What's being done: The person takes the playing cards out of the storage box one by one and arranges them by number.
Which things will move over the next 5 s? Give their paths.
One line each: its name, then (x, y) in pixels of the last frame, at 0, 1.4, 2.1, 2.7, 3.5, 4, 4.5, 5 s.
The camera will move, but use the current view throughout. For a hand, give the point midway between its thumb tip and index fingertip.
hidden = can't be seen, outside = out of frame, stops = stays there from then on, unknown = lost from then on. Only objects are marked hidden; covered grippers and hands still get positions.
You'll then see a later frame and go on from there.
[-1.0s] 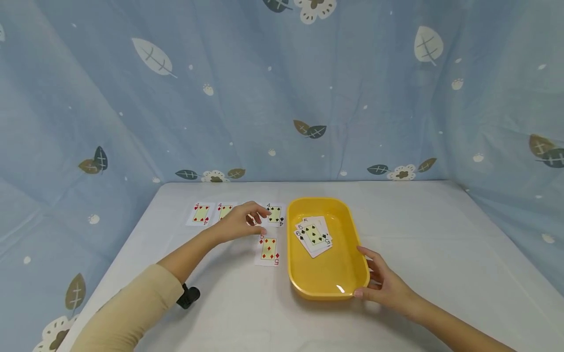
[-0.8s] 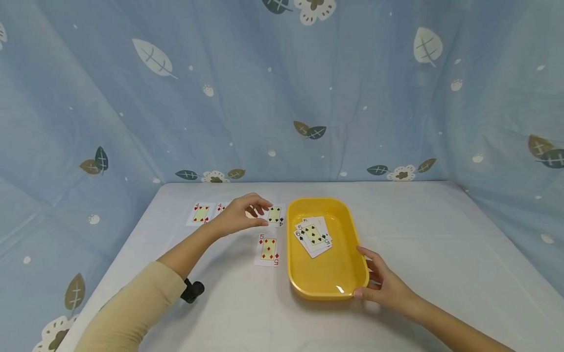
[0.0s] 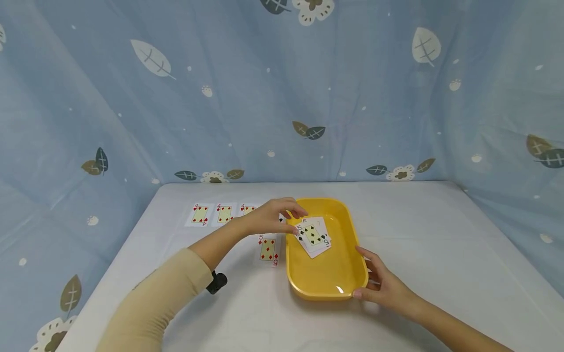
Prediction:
five of spades playing card: (313, 237) (317, 240) (316, 238) (308, 235) (313, 226) (295, 220) (282, 215) (263, 218)
left hand: (301, 227) (321, 250) (320, 248) (315, 235) (309, 216) (287, 211) (274, 204) (255, 208)

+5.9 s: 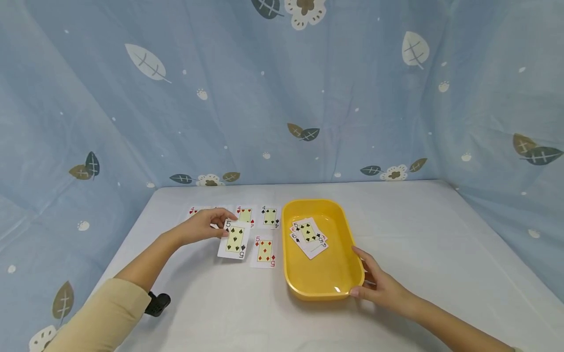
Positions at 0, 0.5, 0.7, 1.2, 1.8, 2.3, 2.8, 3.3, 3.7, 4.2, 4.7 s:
five of spades playing card: (234, 240) (234, 246) (235, 248) stops
left hand: (230, 230) (229, 238) (230, 240) (230, 245) (232, 244) (241, 233) (255, 223) (275, 221) (293, 225) (313, 234) (317, 244)

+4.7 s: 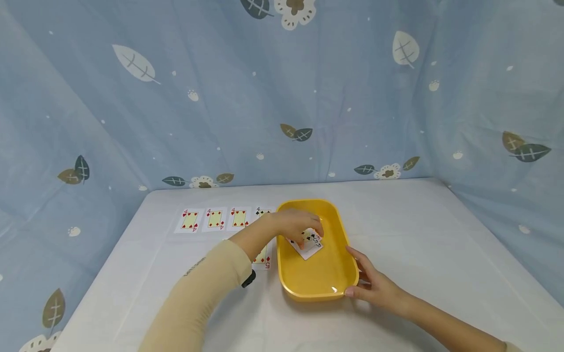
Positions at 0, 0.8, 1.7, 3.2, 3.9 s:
five of clubs playing card: (306, 241) (306, 237) (308, 225) (306, 214) (284, 229)
left hand: (311, 244) (305, 242) (314, 223) (302, 202) (279, 217)

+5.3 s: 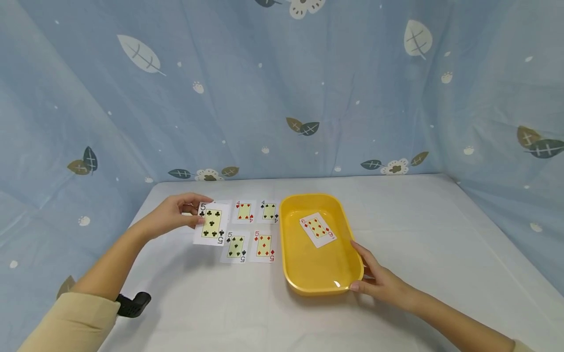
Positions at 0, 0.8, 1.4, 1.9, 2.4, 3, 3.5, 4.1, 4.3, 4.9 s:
five of clubs playing card: (211, 223) (203, 239) (204, 244) stops
left hand: (205, 214) (197, 230) (198, 238) (200, 239) (206, 230) (228, 219) (256, 215) (290, 213) (300, 216) (324, 232)

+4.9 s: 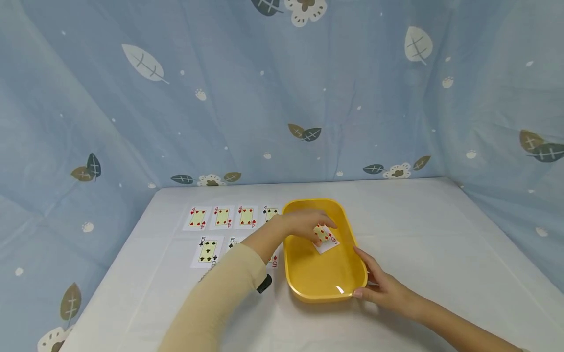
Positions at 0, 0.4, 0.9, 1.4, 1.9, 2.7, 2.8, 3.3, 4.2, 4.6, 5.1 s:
six of diamonds playing card: (323, 236) (323, 238) (321, 245) (318, 248) (322, 236) (329, 229) (326, 226) (307, 222) (269, 247) (253, 261) (258, 285)
six of spades playing card: hidden hidden (325, 255) (320, 257) (329, 246) (316, 236) stops
left hand: (326, 237) (325, 242) (322, 251) (327, 247) (330, 231) (326, 217) (324, 215) (303, 211) (263, 235) (247, 251) (252, 274)

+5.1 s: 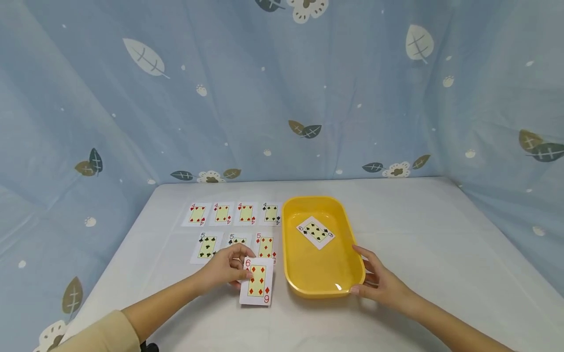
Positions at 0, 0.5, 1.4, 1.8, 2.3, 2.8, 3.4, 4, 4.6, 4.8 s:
six of diamonds playing card: (256, 281) (258, 291) stops
left hand: (251, 270) (255, 282) (254, 286) (255, 285) (262, 257) (277, 238) (297, 226) (314, 219) (323, 233) (325, 233)

